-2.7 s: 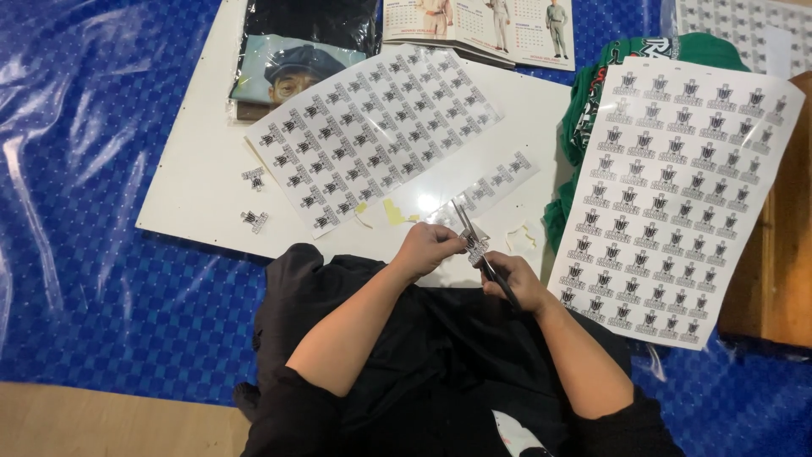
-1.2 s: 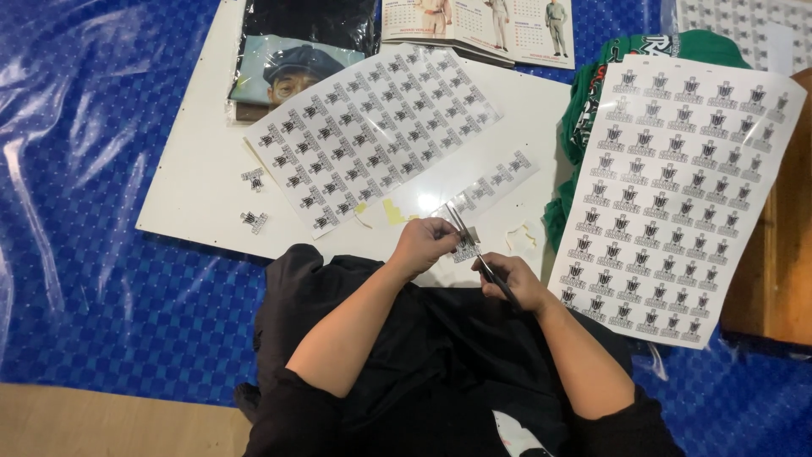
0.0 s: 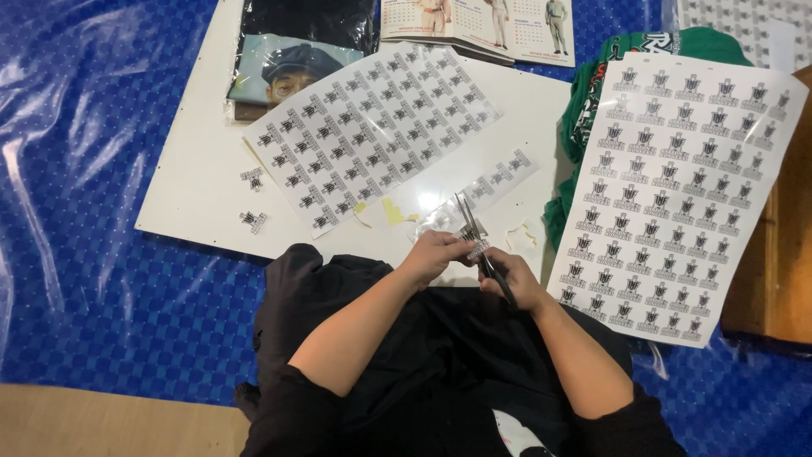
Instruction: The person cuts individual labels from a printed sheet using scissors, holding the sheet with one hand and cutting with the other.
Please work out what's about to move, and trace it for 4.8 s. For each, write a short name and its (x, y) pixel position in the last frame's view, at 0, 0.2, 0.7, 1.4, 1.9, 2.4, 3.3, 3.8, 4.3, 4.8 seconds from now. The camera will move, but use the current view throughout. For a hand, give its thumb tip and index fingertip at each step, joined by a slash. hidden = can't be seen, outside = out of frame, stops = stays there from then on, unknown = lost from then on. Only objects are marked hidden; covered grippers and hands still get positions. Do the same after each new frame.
small printed logo label: (472, 240) (473, 240) (473, 241) (457, 240) (453, 244) (452, 245) (449, 247) (450, 248) stops
left hand: (477, 244)/(471, 253) (477, 246)/(472, 254) (478, 247)/(472, 255) (458, 236)/(456, 235) (448, 239)/(454, 240) (445, 242)/(452, 244) stops

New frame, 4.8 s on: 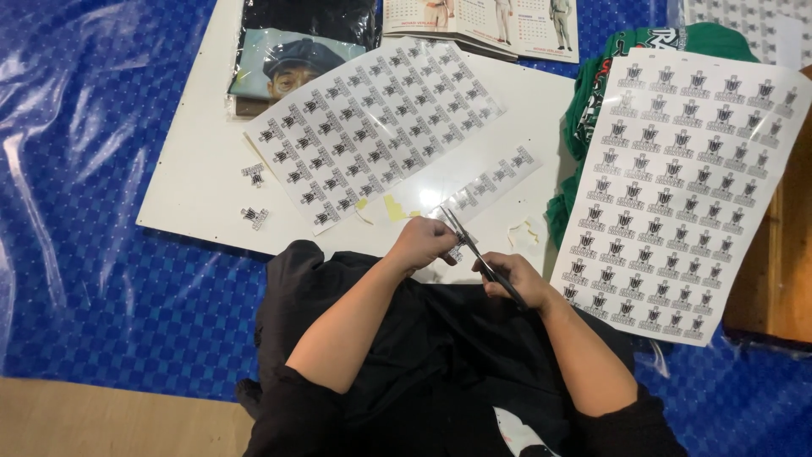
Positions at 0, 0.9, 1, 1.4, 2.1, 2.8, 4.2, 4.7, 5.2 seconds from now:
small printed logo label: (455, 248) (466, 248) (468, 247) (475, 247) (475, 248) (473, 251) (462, 248) (466, 249) (459, 250)
left hand: (449, 245)/(455, 246) (462, 243)/(460, 251) (464, 244)/(462, 251) (468, 245)/(468, 250) (464, 245)/(467, 250) (465, 249)/(464, 252) (459, 243)/(453, 246) stops

